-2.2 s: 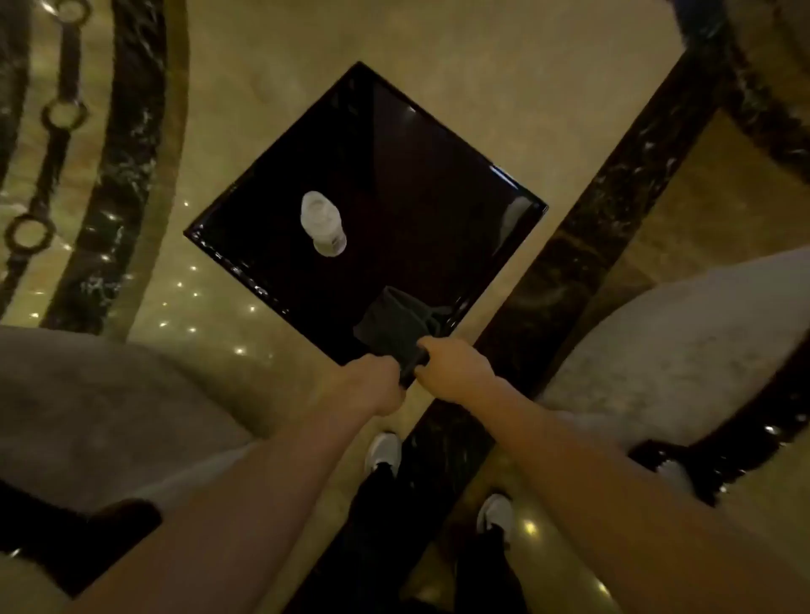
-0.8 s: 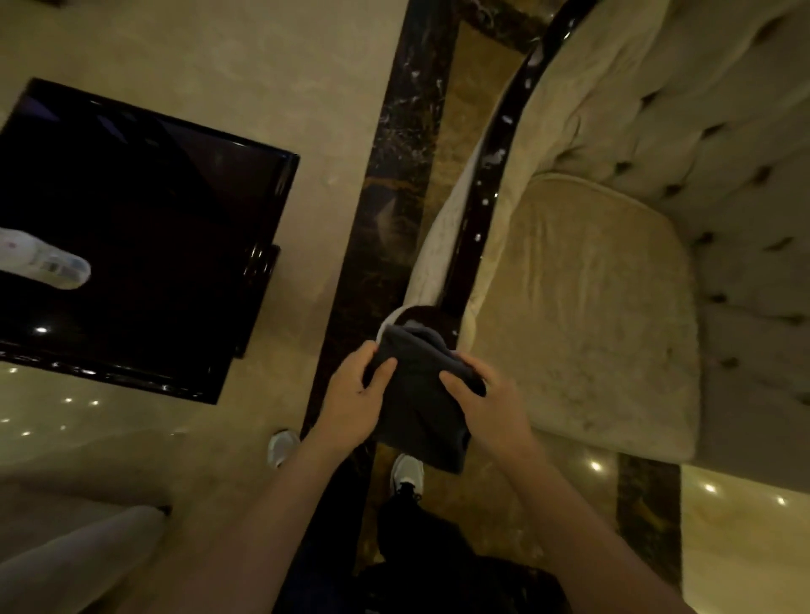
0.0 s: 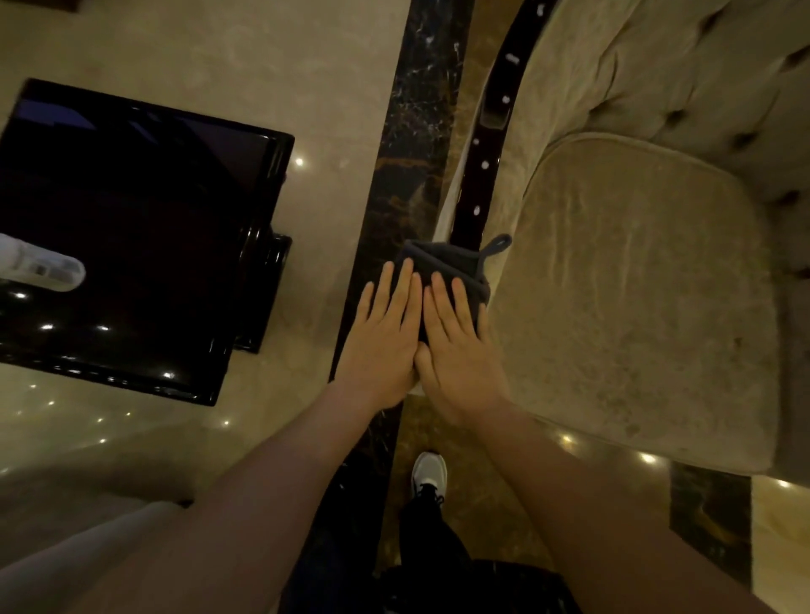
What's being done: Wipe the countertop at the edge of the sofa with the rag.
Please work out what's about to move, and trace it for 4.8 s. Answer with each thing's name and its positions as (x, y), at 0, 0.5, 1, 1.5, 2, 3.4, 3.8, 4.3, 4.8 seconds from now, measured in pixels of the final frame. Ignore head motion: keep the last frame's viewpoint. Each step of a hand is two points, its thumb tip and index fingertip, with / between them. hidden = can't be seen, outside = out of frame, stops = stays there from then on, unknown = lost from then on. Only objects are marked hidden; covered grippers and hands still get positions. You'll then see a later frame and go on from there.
dark gray rag: (440, 289) (447, 274) (442, 281) (435, 348) (471, 210) (477, 206) (522, 47) outside outside
left hand: (421, 341)/(415, 277) (437, 328)/(418, 260) (426, 337)/(411, 267) (336, 364)/(321, 336) (407, 296)/(398, 291) (452, 280)/(416, 272) (525, 126)/(453, 100) (552, 51)/outside outside
right hand: (421, 340)/(430, 288) (437, 319)/(436, 270) (423, 330)/(428, 278) (376, 413)/(369, 360) (436, 230)/(435, 200) (483, 241)/(451, 202) (508, 82)/(481, 42) outside outside

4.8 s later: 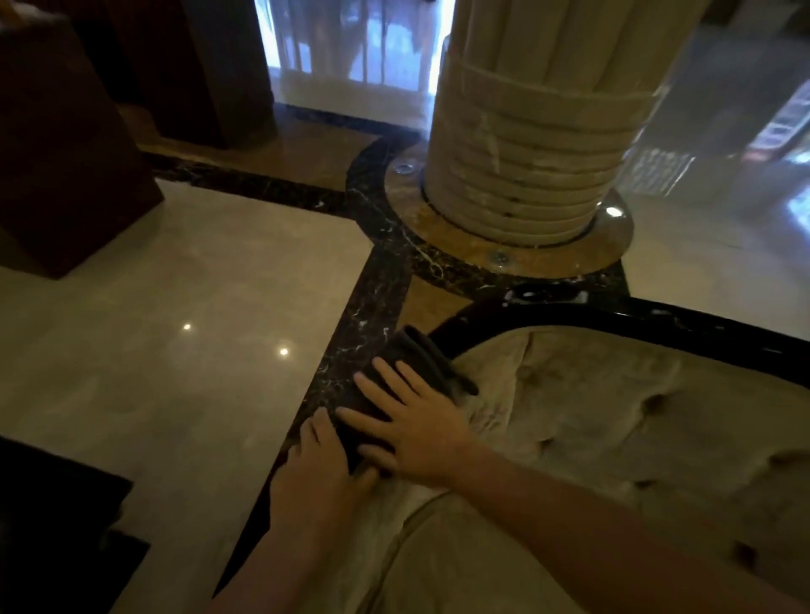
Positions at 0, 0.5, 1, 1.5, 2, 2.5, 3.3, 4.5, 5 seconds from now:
dark gray rag: (399, 386) (501, 324) (600, 315) (731, 343) outside outside outside outside outside
left hand: (378, 454)/(323, 401) (480, 371)/(426, 311) (564, 357)/(513, 267) (663, 361)/(637, 270) outside outside outside outside outside
right hand: (360, 440)/(341, 402) (478, 343)/(463, 305) (582, 305)/(584, 281) (704, 348)/(703, 307) outside outside outside outside outside

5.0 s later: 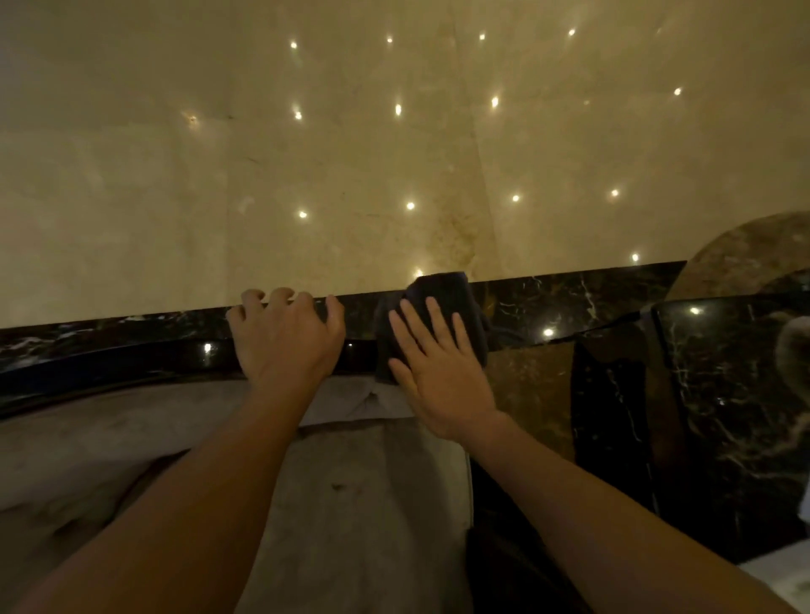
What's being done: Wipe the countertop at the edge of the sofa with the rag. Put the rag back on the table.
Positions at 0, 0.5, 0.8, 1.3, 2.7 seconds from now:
dark gray rag: (430, 329) (460, 335) (448, 301) (390, 380) hidden
right hand: (393, 361)/(398, 318) (444, 367)/(448, 323) (396, 320)/(396, 315) (404, 375)/(416, 342) unknown

